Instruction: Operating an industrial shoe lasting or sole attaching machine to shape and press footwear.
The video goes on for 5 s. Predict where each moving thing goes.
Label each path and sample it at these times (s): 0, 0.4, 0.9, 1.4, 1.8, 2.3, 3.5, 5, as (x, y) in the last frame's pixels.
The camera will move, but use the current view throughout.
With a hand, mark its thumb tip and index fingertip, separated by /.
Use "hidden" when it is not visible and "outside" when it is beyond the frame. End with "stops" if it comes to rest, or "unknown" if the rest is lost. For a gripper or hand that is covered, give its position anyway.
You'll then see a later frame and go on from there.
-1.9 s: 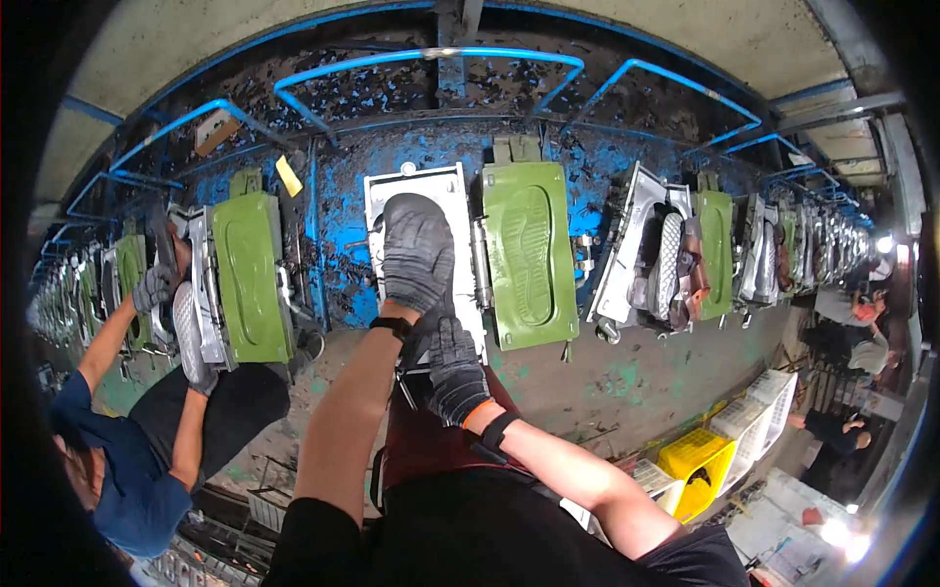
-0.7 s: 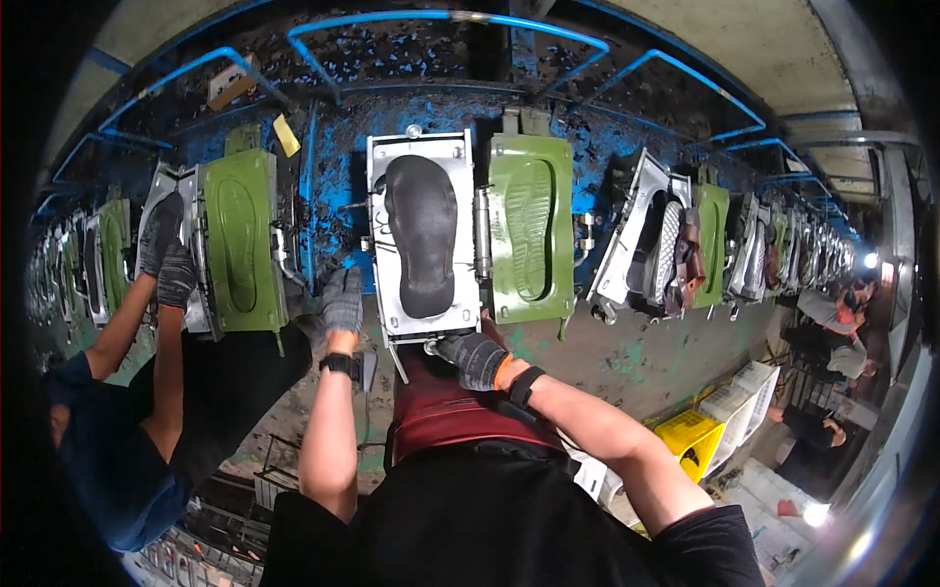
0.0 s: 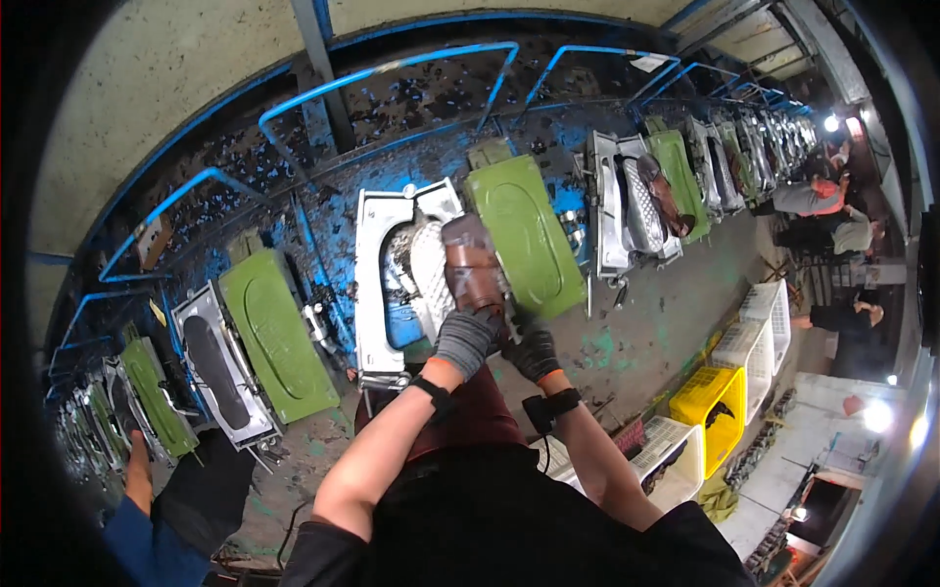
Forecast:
brown shoe upper with dark insole: (473, 267) (499, 224) (431, 284) (436, 307) (444, 254) (452, 248) (440, 275) (448, 276)
silver quilted shoe last: (430, 271) (445, 253) (422, 300) hidden hidden hidden hidden hidden
hinged silver mold frame: (404, 279) (404, 279) (404, 279) (404, 279) (404, 279) (419, 279) (444, 280) (444, 280)
left hand: (490, 332)/(493, 323) (450, 257)/(410, 223) (430, 369)/(421, 343) (414, 302)/(405, 294) (416, 242)/(415, 239) (459, 309)/(441, 295) (457, 260)/(440, 235) (352, 269)/(349, 264)
right hand: (504, 335)/(515, 310) (501, 267)/(508, 265) (422, 352)/(423, 351) (446, 294)/(455, 296) (456, 268)/(470, 273) (422, 277)/(415, 269) (472, 394)/(475, 334) (500, 388)/(484, 373)

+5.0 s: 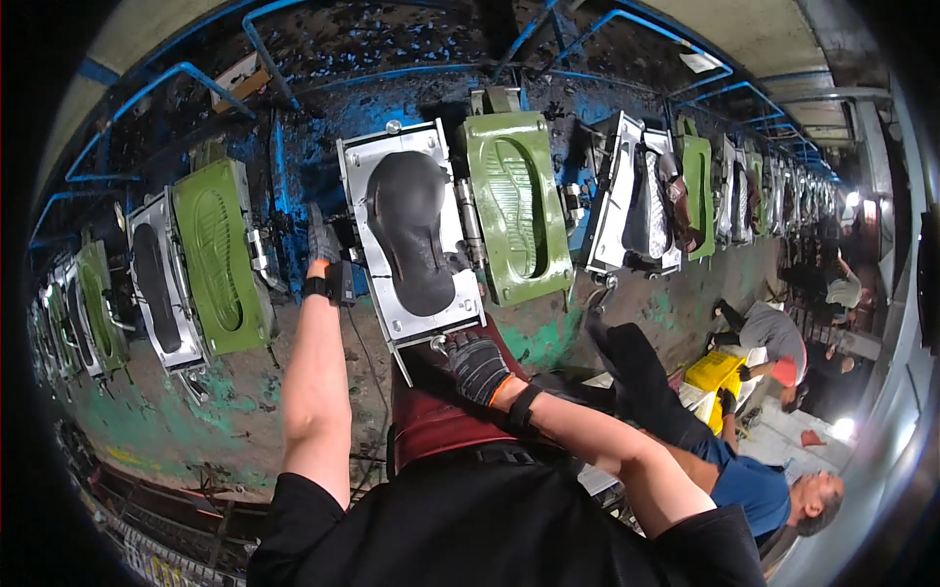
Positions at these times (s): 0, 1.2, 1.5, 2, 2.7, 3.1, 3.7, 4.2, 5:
brown shoe upper with dark insole: (677, 205) (671, 195) (684, 199) (657, 132) (632, 222) (640, 192) (637, 198) (651, 201) (640, 185)
silver quilted shoe last: (652, 204) (652, 204) (652, 204) (612, 232) hidden hidden hidden hidden hidden
hinged silver mold frame: (629, 197) (629, 197) (629, 197) (629, 197) (629, 197) (629, 197) (652, 194) (643, 208) (661, 204)
left hand: (315, 201)/(315, 195) (678, 245)/(680, 232) (692, 227)/(693, 215) (642, 226)/(620, 198) (622, 209)/(607, 203) (633, 181)/(614, 175) (648, 244)/(630, 223) (636, 291)/(612, 263) (638, 219)/(634, 223)
right hand: (446, 365)/(432, 344) (687, 232)/(687, 228) (684, 235)/(686, 239) (659, 177)/(657, 180) (649, 216)/(647, 214) (654, 214)/(654, 208) (634, 202)/(625, 196) (652, 212)/(644, 188) (658, 225)/(648, 222)

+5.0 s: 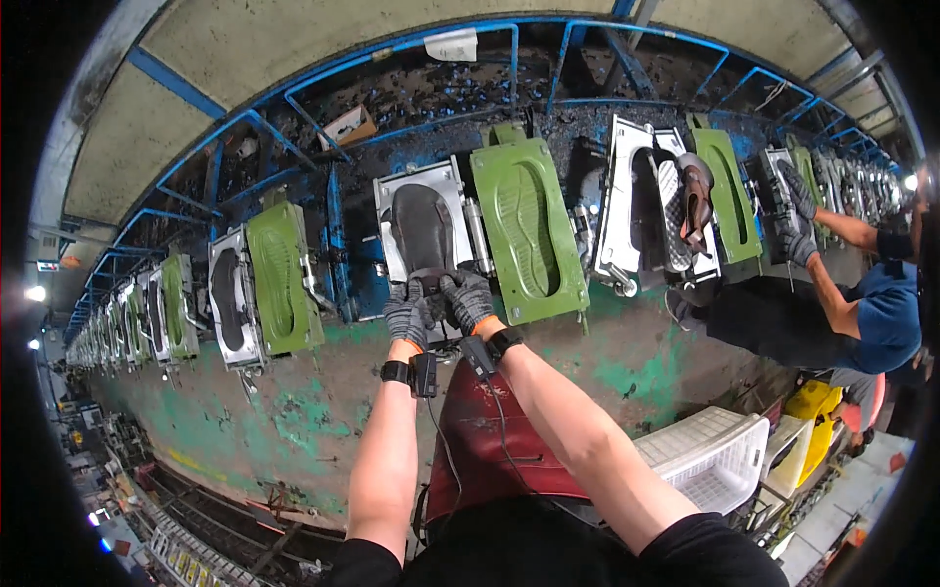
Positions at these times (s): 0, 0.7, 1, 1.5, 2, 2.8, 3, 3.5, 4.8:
brown shoe upper with dark insole: (695, 198) (695, 198) (695, 198) (695, 198) (695, 198) (695, 198) (695, 198) (695, 198) (692, 147)
silver quilted shoe last: (671, 213) (671, 213) (671, 213) (671, 213) (671, 213) (671, 213) (671, 213) (671, 213) (645, 240)
left hand: (418, 275)/(426, 280) (445, 253)/(427, 228) (474, 250)/(448, 205) (451, 218)/(426, 188) (448, 232)/(424, 202) (474, 244)/(452, 207) (407, 229)/(394, 212) (395, 258)/(378, 247) (641, 209)/(629, 195)
right hand: (440, 278)/(443, 276) (424, 361)/(451, 308) (448, 373)/(452, 309) (443, 382)/(450, 312) (442, 370)/(450, 311) (470, 382)/(472, 375) (480, 378)/(473, 363) (503, 371)/(485, 357) (692, 171)/(692, 177)

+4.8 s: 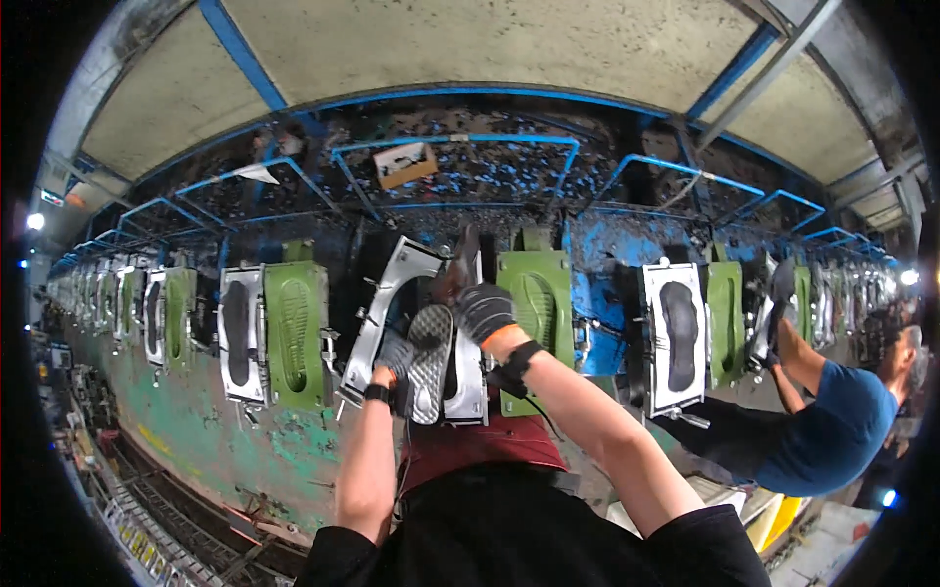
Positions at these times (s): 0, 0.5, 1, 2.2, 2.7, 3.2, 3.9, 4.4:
brown shoe upper with dark insole: (466, 271) (406, 373) (422, 346) (423, 348) (421, 333) (402, 348) (424, 337) (418, 346)
hinged silver mold frame: (411, 330) (411, 330) (411, 330) (421, 352) stops
left hand: (420, 332)/(418, 313) (387, 350)/(382, 350) (408, 324)/(408, 320) (414, 447)/(381, 397) (418, 394)/(418, 373) (391, 369)/(385, 372) (450, 336)/(436, 299) (441, 324)/(431, 293)
right hand: (459, 302)/(467, 306) (407, 382)/(424, 371) (435, 348)/(448, 350) (415, 364)/(399, 336) (439, 380)/(430, 369) (431, 422)/(423, 401) (437, 455)/(446, 411) (430, 450)/(435, 403)

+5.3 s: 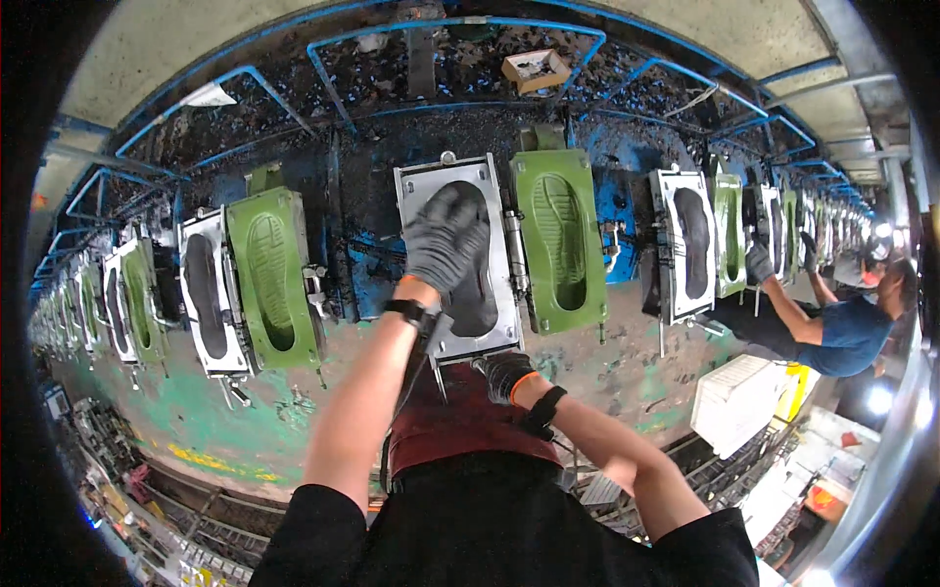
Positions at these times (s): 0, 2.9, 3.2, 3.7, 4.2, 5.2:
left hand: (484, 233)/(471, 203) (794, 314)/(792, 317) (822, 289)/(817, 287) (842, 244)/(839, 238) (838, 223)/(835, 213) (832, 227)/(827, 225)
right hand: (490, 379)/(475, 361) (788, 377)/(787, 378) (797, 336)/(796, 337) (838, 259)/(837, 260) (848, 228)/(847, 231) (835, 231)/(832, 230)

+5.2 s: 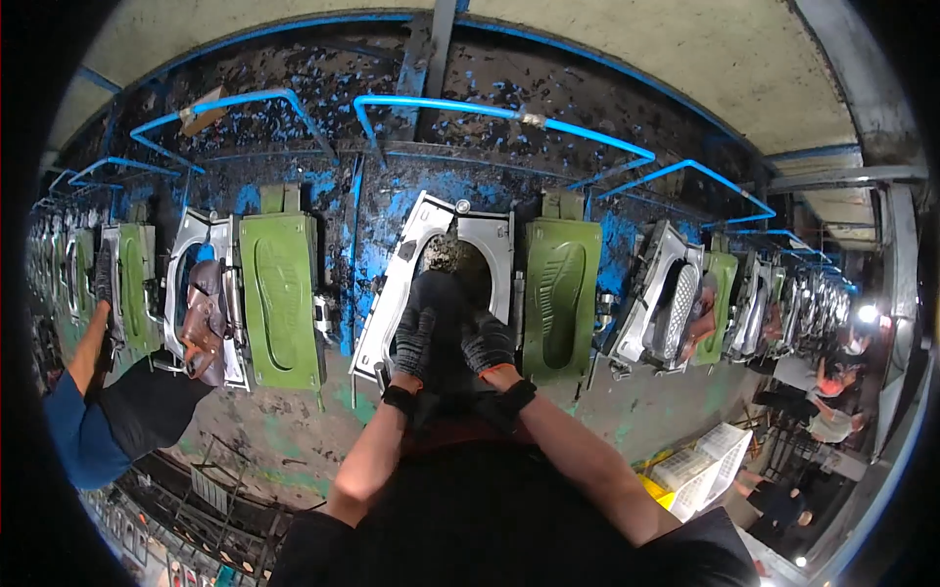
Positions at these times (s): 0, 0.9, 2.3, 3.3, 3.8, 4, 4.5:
brown shoe upper with dark insole: (441, 323) (460, 294) (459, 307) (458, 304) (457, 307) (462, 307) (456, 289)
hinged silver mold frame: (436, 291) (434, 299) (458, 308) stops
left hand: (427, 311)/(423, 298) (444, 351)/(437, 327) (462, 301)/(445, 289) (502, 297)/(483, 256) (502, 330)/(486, 280) (461, 378)/(469, 337) (432, 330)/(436, 328)
right hand: (460, 327)/(470, 321) (437, 307)/(426, 296) (442, 392)/(445, 371) (456, 428)/(467, 377) (457, 421)/(466, 408) (485, 385)/(486, 356) (465, 333)/(456, 333)

